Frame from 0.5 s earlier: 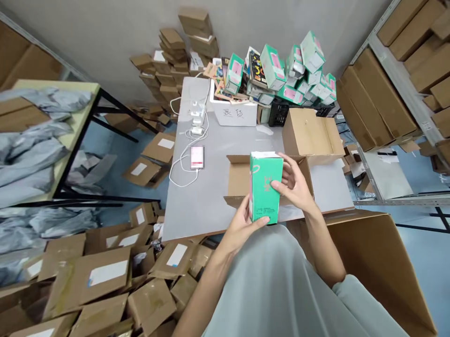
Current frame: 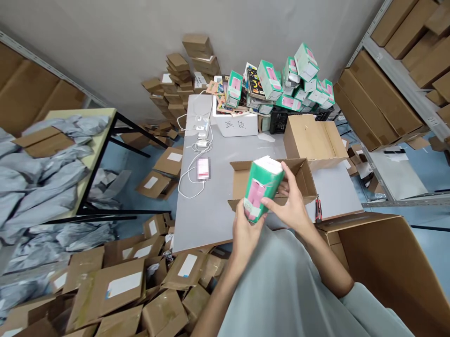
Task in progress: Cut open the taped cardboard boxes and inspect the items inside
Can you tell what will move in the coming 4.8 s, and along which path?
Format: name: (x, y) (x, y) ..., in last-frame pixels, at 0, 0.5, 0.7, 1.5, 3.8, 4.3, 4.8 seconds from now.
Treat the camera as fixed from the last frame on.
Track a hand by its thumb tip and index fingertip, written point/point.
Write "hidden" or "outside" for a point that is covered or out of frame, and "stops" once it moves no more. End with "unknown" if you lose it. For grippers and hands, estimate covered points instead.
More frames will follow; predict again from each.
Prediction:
green and pink product box: (262, 189) (279, 184) (283, 187) (290, 144) (259, 76) (259, 76) hidden
open cardboard box with crumpled paper: (271, 185) (271, 185) (271, 185) (271, 185) (271, 185) (263, 229) outside
left hand: (268, 213)/(251, 197) (269, 220)/(251, 183) (257, 201)/(262, 186) (285, 167)/(271, 156) (218, 201)/(228, 202) (209, 270)/(214, 248) outside
right hand: (262, 197)/(281, 161) (290, 174)/(295, 158) (294, 174)/(297, 157) (293, 167)/(285, 155) (312, 189)/(304, 193) (304, 214)/(292, 208) outside/(194, 330)

